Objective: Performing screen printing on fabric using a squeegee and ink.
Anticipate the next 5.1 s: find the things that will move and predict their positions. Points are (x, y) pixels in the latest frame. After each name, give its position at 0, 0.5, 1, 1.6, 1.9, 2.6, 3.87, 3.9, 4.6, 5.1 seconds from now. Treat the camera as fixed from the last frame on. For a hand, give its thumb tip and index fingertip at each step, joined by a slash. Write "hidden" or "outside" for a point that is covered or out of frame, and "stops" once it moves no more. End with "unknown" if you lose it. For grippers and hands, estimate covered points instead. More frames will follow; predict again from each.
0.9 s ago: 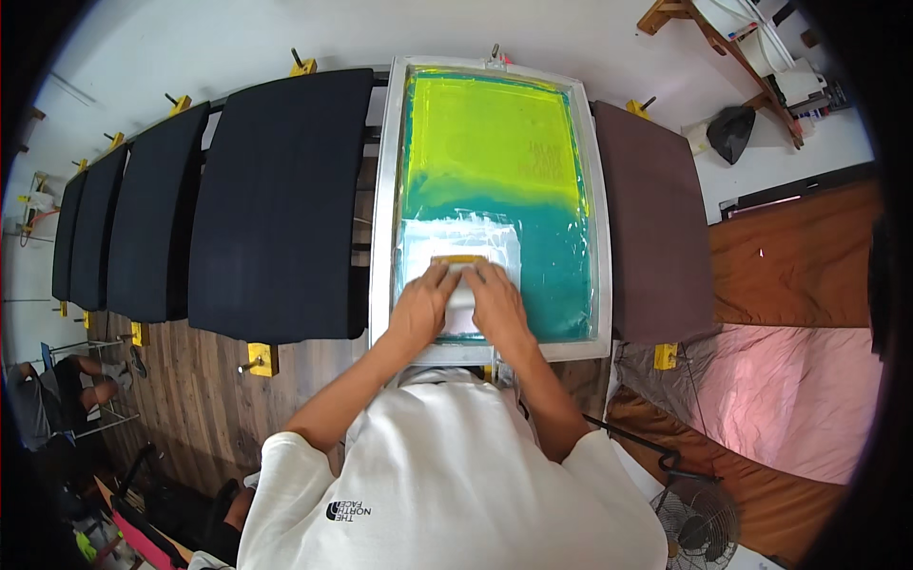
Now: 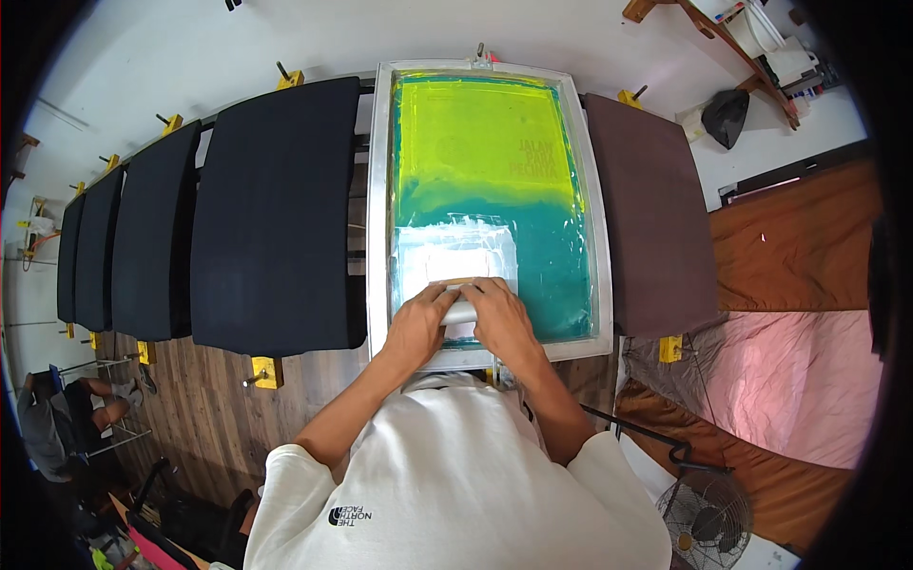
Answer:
small squeegee with a metal handle and yellow blade: (458, 295) (457, 289) (457, 302) (460, 315) (456, 308) (458, 313) (455, 329) (455, 331) (458, 322) (456, 282)
left hand: (434, 329)/(454, 291) (432, 326)/(453, 294) (435, 329)/(453, 300) (428, 347)/(455, 312) (429, 337)/(452, 306) (431, 349)/(453, 315) (428, 359)/(451, 327) (428, 359)/(451, 328) (428, 339)/(453, 311) (430, 288)/(445, 272)
right hand: (482, 313)/(467, 292) (483, 318)/(464, 289) (487, 330)/(468, 299) (489, 343)/(470, 314) (486, 330)/(468, 304) (485, 339)/(467, 312) (481, 350)/(466, 330) (481, 350)/(467, 330) (487, 335)/(466, 312) (479, 287)/(465, 273)

